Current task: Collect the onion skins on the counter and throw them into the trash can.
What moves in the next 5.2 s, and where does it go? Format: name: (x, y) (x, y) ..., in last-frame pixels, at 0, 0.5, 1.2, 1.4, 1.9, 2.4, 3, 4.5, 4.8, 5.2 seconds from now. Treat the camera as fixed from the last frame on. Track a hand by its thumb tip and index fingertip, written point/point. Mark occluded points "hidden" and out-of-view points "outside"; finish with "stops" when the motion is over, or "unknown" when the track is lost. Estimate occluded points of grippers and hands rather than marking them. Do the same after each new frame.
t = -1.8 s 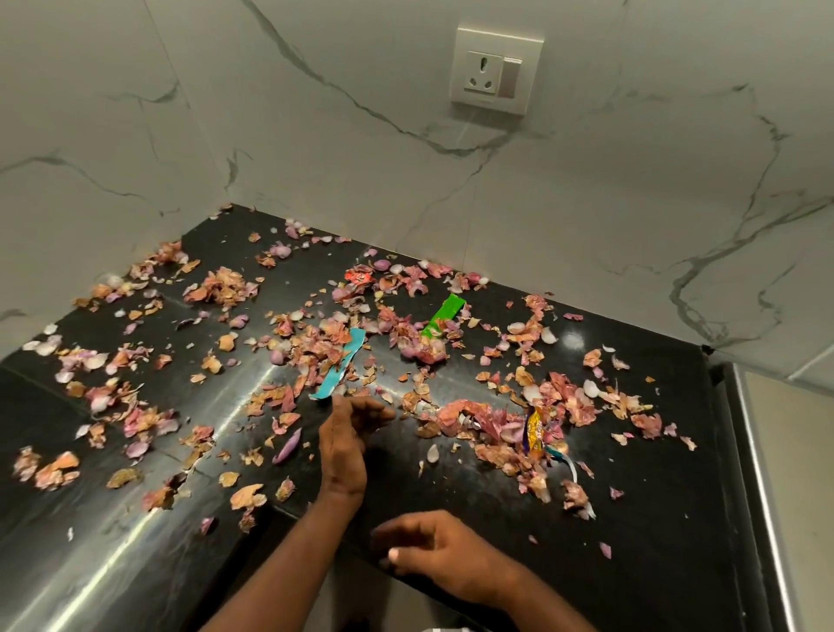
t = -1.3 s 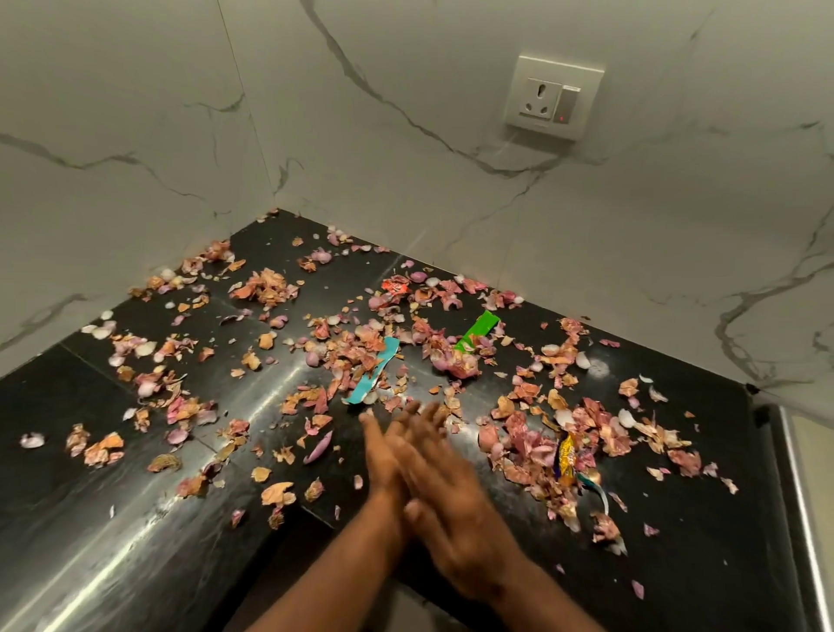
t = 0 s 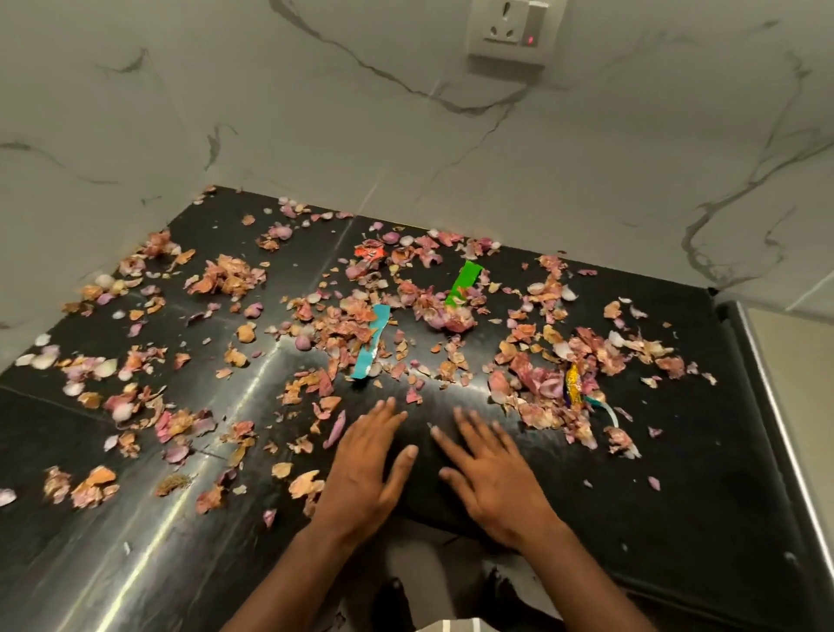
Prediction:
green wrapper: (463, 283) (463, 283) (463, 283) (463, 283) (463, 283) (463, 283) (509, 297) (525, 313) (531, 309) (550, 307)
long light blue wrapper: (371, 341) (371, 341) (371, 341) (371, 341) (371, 341) (371, 341) (422, 322) (385, 316) stops
small teal and white wrapper: (605, 409) (605, 411) hidden hidden hidden (561, 404) (556, 407) hidden hidden hidden
left hand: (411, 448)/(404, 409) (504, 385)/(508, 372) (509, 380)/(514, 373) (515, 373)/(514, 371) (516, 371)/(514, 373) (509, 361)/(514, 357) (512, 324)/(510, 310) (492, 336)/(465, 301) (524, 331)/(530, 307) (534, 342)/(510, 310)
right hand: (444, 468)/(437, 425) (619, 429)/(670, 418) (673, 342)/(692, 326) (629, 345)/(634, 323) (609, 354)/(614, 332) (607, 380)/(603, 359) (604, 384)/(599, 363) (607, 378)/(593, 362) stops

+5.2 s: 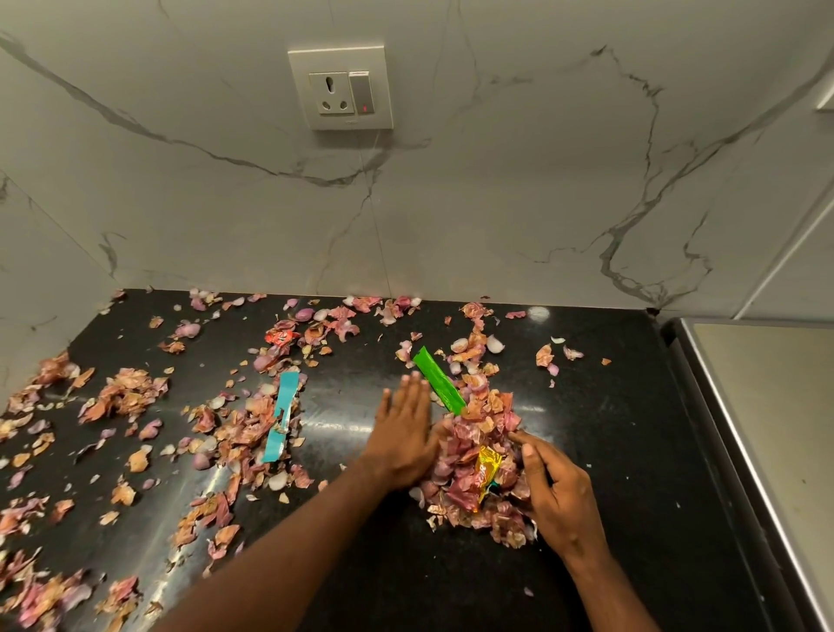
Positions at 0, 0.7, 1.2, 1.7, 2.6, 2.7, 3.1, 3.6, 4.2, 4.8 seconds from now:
yellow candy wrapper: (487, 469) (487, 469) (487, 469) (503, 479) (504, 485) (501, 488) (488, 560) stops
left hand: (446, 417)/(423, 379) (442, 440)/(434, 406) (415, 512)/(375, 456) (432, 434)/(438, 393) (421, 378)/(407, 399) (423, 379)/(408, 400) stops
right hand: (529, 449)/(516, 430) (532, 450)/(515, 433) (529, 451)/(514, 433) (548, 469)/(537, 423) (514, 408)/(527, 379) (506, 411)/(506, 382) (568, 341)/(586, 330) (560, 385)/(555, 369) (525, 357)/(537, 335) (520, 363)/(504, 359)

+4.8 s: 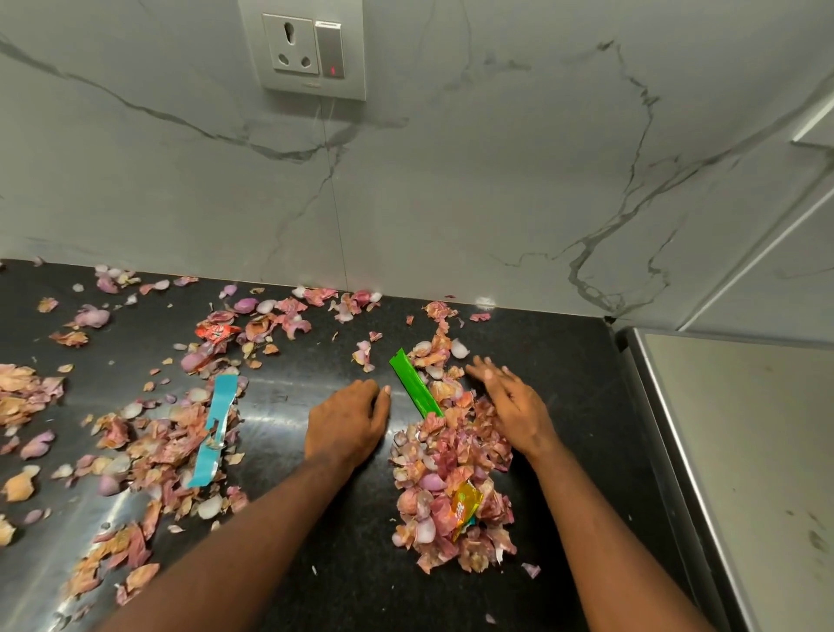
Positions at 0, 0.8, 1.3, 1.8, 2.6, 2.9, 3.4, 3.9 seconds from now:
green wrapper: (416, 384) (415, 400) (427, 440) stops
left hand: (388, 389)/(370, 410) (407, 353)/(386, 334) (424, 315)/(431, 326) (477, 338)/(480, 383) (471, 313)/(466, 327) (465, 323)/(456, 330) (500, 318)/(494, 317) (485, 277)/(488, 312)
right hand: (487, 372)/(469, 364) (537, 398)/(509, 389) (540, 397)/(510, 392) (542, 398)/(512, 392) (515, 401)/(489, 390) (526, 398)/(500, 394) stops

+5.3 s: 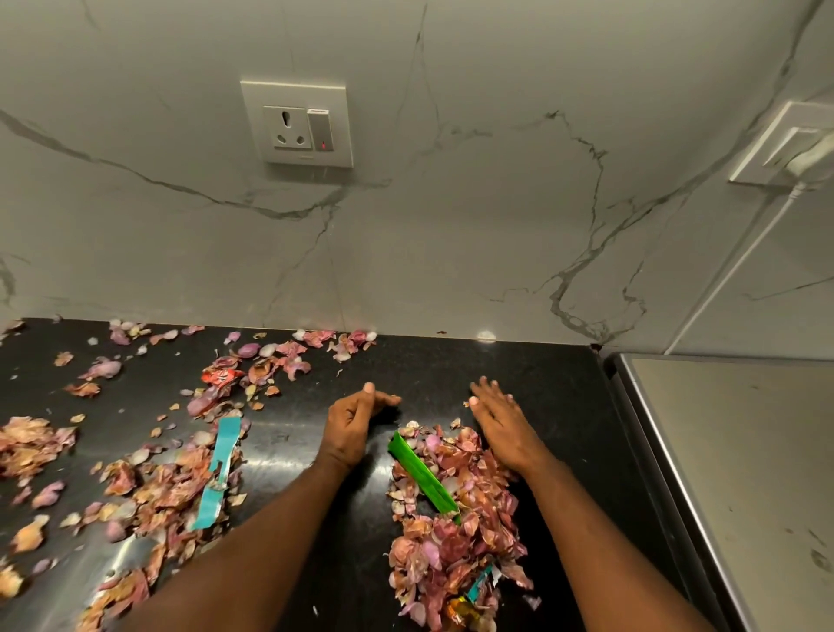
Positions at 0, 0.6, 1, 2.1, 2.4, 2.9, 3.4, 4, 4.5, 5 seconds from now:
pile of onion skins: (452, 519) (449, 532) (453, 531) (452, 538) (451, 542) (460, 539) (453, 533) (448, 525) (447, 518) (474, 504)
green wrapper: (422, 474) (422, 474) (426, 487) (450, 533) (446, 538) (458, 535) (453, 535) (448, 519) hidden hidden
yellow candy wrapper: (460, 610) (460, 610) (460, 610) (459, 624) outside (456, 608) (460, 585) (451, 542) (465, 530) (480, 517)
small teal and white wrapper: (478, 585) (478, 585) (478, 585) (473, 611) (473, 608) hidden hidden hidden hidden hidden
left hand: (370, 388)/(394, 406) (381, 397)/(401, 407) (408, 445)/(427, 417) (448, 560)/(434, 475) (470, 625)/(444, 506) (436, 572)/(424, 484) (456, 594)/(436, 505) (434, 503)/(418, 465) (438, 499)/(448, 482) (473, 489)/(481, 475)
right hand: (473, 400)/(473, 384) (462, 468)/(463, 427) (492, 471)/(488, 442) (483, 503)/(466, 480) (485, 511)/(471, 485) (532, 549)/(517, 503) (444, 602)/(461, 519) (468, 505)/(471, 466) (456, 488)/(462, 460) (481, 478)/(482, 458)

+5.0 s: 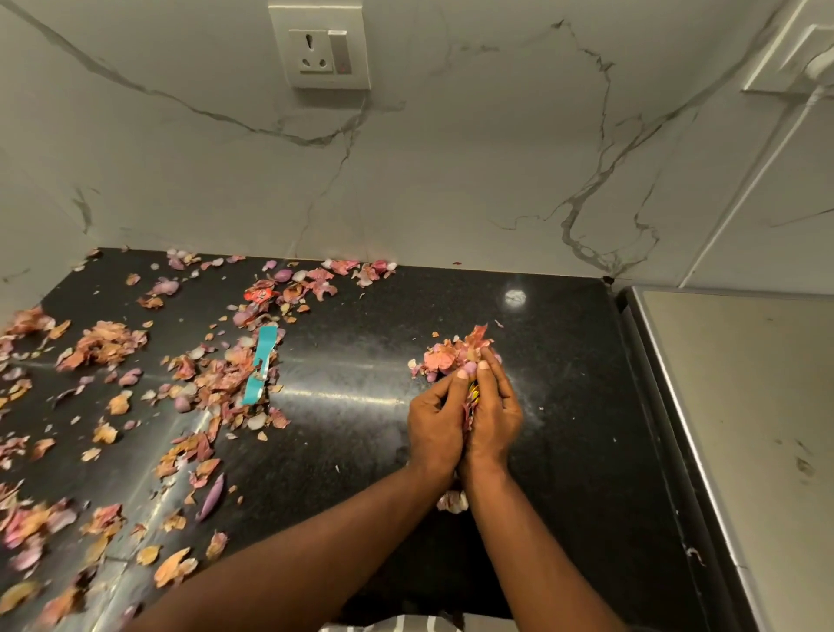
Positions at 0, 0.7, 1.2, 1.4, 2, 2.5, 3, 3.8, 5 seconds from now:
pile of onion skins: (469, 391) (278, 440) outside outside hidden hidden outside outside outside
yellow candy wrapper: (472, 397) (291, 455) outside outside hidden hidden outside outside outside
left hand: (467, 374)/(475, 366) (273, 426)/(285, 409) outside outside unknown
right hand: (477, 373)/(479, 358) (303, 407)/(300, 387) outside outside unknown

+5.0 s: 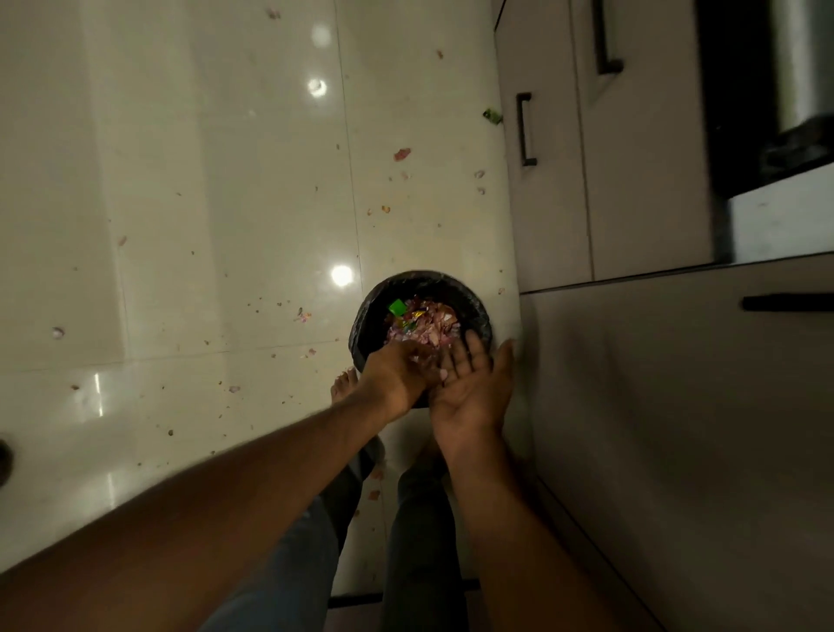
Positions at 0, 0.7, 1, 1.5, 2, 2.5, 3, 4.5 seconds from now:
left hand: (440, 375)/(432, 358) (533, 459)/(517, 452) outside unknown
right hand: (505, 339)/(466, 327) outside/(657, 419) unknown

